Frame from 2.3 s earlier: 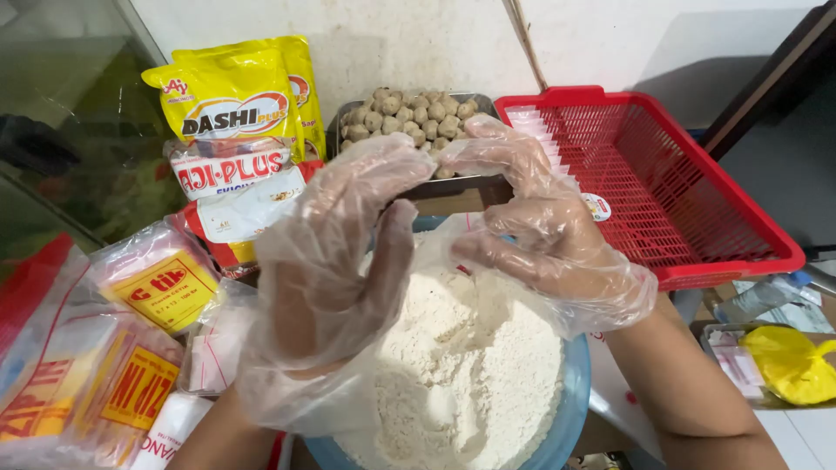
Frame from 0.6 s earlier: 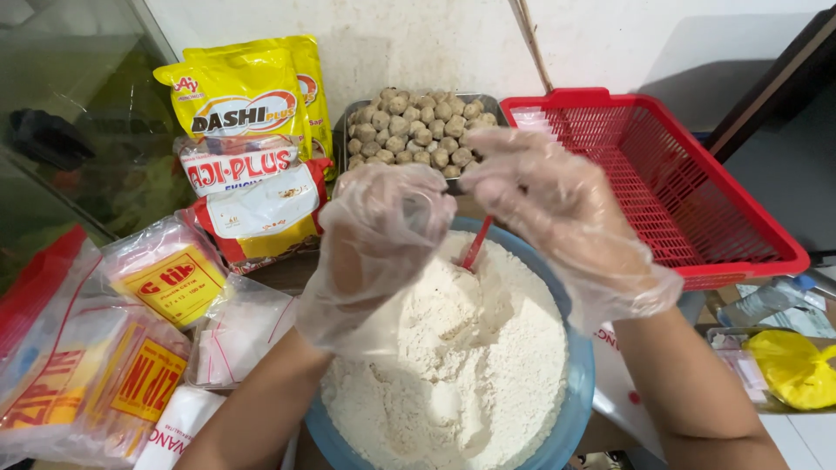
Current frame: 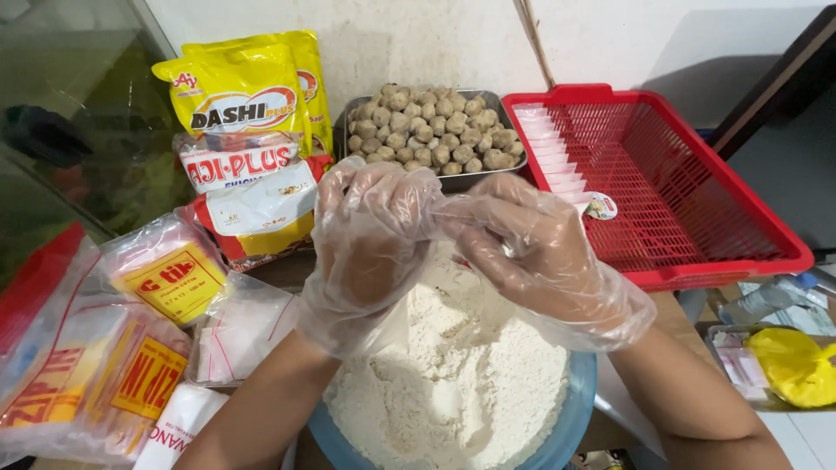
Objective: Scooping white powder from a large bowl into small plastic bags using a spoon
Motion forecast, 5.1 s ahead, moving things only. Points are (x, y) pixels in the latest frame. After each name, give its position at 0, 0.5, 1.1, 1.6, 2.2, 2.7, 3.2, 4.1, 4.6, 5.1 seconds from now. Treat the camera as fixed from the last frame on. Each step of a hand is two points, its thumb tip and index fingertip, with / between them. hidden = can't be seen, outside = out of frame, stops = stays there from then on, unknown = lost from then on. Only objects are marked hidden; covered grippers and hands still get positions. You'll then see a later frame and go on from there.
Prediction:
red plastic spoon: (478, 241) (478, 241) (478, 241) (478, 241) (473, 248) (485, 236) (481, 263) (548, 197) (512, 182) (476, 219)
small clear zip bag: (431, 218) (436, 228) (426, 230) (422, 224) (406, 209) (425, 218) (428, 219) (432, 223) (436, 229) (435, 223)
left hand: (425, 193)/(424, 180) (447, 210)/(442, 178) (435, 213)/(427, 193) (431, 209)/(421, 198) (413, 224)/(434, 206) (406, 217)/(438, 205) (398, 215)/(439, 206) (392, 209)/(442, 203) (466, 225)/(442, 210) (394, 202)/(443, 210)
right hand: (455, 226)/(437, 204) (433, 240)/(438, 238) (431, 265)/(424, 249) (510, 254)/(549, 257) (453, 241)/(456, 235) (501, 212)/(497, 225) (498, 240)/(493, 254) (591, 140)/(586, 160) (554, 133)/(543, 157) (507, 228)/(498, 219)

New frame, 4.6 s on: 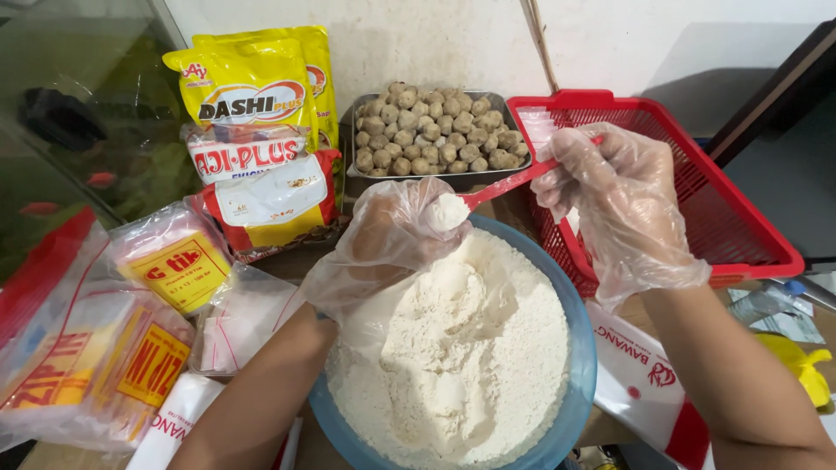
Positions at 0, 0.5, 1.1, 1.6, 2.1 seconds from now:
red plastic spoon: (517, 179) (483, 213) (565, 158) (480, 231) (461, 262)
small clear zip bag: (438, 226) (437, 218) (424, 207) stops
left hand: (467, 223)/(443, 207) (398, 197)/(446, 207) (460, 217)/(455, 199) stops
right hand: (560, 131)/(549, 155) (513, 222)/(504, 214) (658, 115)/(631, 135) (501, 202)/(488, 213) (477, 232)/(472, 252)

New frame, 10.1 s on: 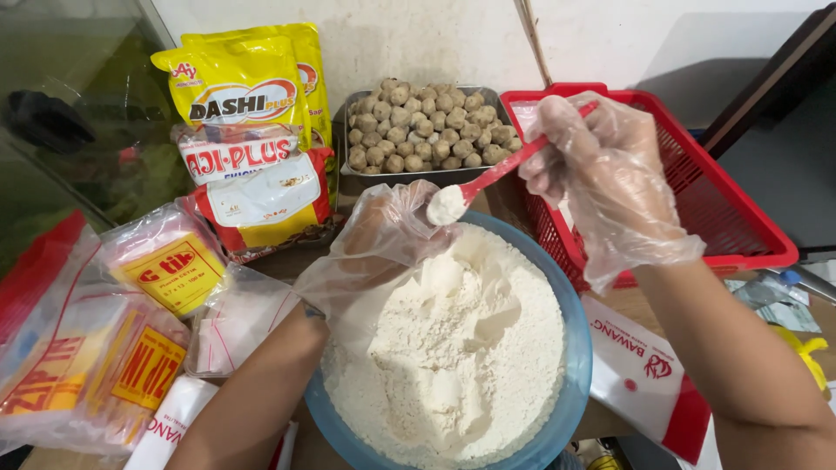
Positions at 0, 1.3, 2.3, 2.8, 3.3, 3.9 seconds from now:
red plastic spoon: (513, 161) (529, 256) (537, 203) (490, 175) (484, 199) (476, 283)
left hand: (457, 226)/(437, 217) (454, 229)/(438, 217) (458, 226)/(444, 213) (401, 192)/(430, 187) (405, 196)/(449, 200) (422, 199)/(453, 200)
right hand: (554, 104)/(538, 141) (521, 215)/(531, 245) (557, 143)/(550, 187) (513, 129)/(499, 159) (512, 176)/(497, 191) (480, 255)/(484, 274)

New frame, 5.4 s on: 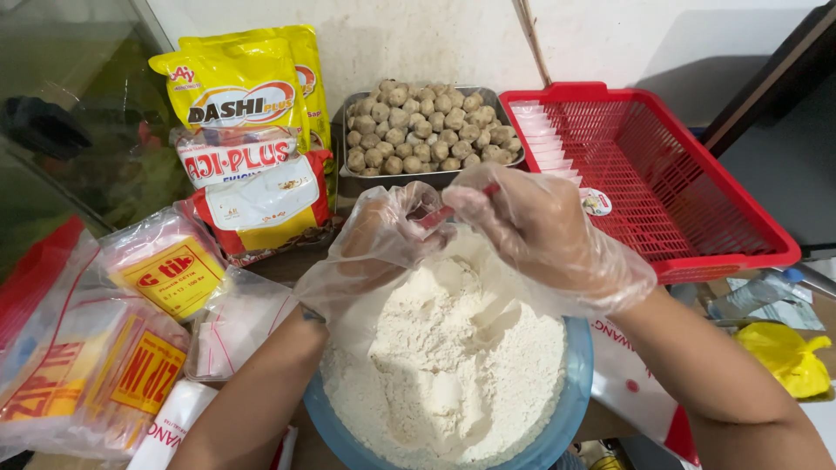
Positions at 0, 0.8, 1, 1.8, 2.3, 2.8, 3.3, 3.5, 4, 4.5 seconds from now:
red plastic spoon: (449, 209) (476, 259) (467, 278) (499, 157) (456, 194) (481, 178) (505, 164) (541, 156) (488, 187) (490, 173)
left hand: (395, 195)/(422, 203) (398, 191)/(437, 196) (396, 192)/(437, 202) (442, 225)/(442, 212) (446, 225)/(438, 213) (443, 226)/(444, 213) (442, 226)/(444, 213) (444, 223)/(441, 215) (455, 229)/(446, 220) (450, 221)/(445, 190)
right hand: (465, 193)/(459, 199) (472, 237)/(481, 247) (472, 257)/(478, 273) (531, 101)/(521, 135) (471, 162)/(468, 179) (508, 130)/(499, 162) (551, 113)/(540, 141) (588, 98)/(574, 132) (526, 157)/(508, 175) (532, 128)/(520, 154)

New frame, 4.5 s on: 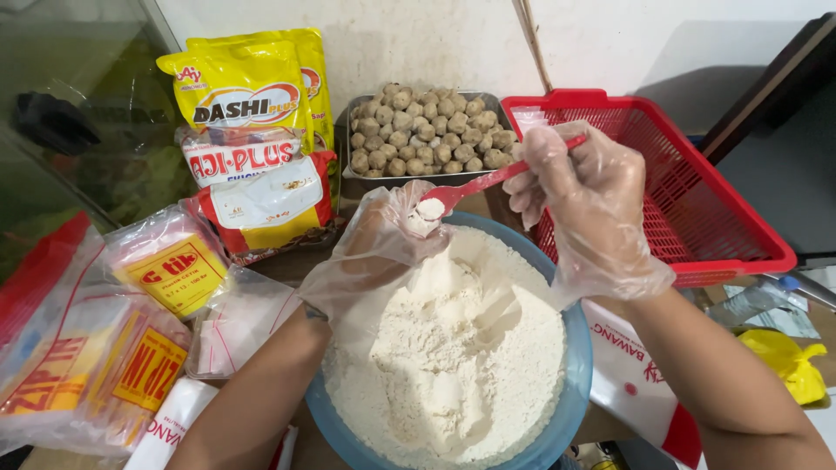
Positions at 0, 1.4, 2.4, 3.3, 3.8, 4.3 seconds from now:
red plastic spoon: (494, 178) (494, 239) (483, 254) stops
small clear zip bag: (421, 225) (420, 222) (422, 229) (460, 254) (461, 251) (455, 257)
left hand: (452, 224)/(447, 194) (454, 220)/(443, 214) (465, 254)/(449, 195) (411, 231)/(384, 256) (348, 231)/(367, 239) (447, 234)/(377, 276)
right hand: (535, 133)/(523, 159) (499, 219)/(496, 228) (442, 233)/(449, 223) (474, 208)/(483, 212) (475, 206)/(485, 217) (475, 210)/(481, 223)

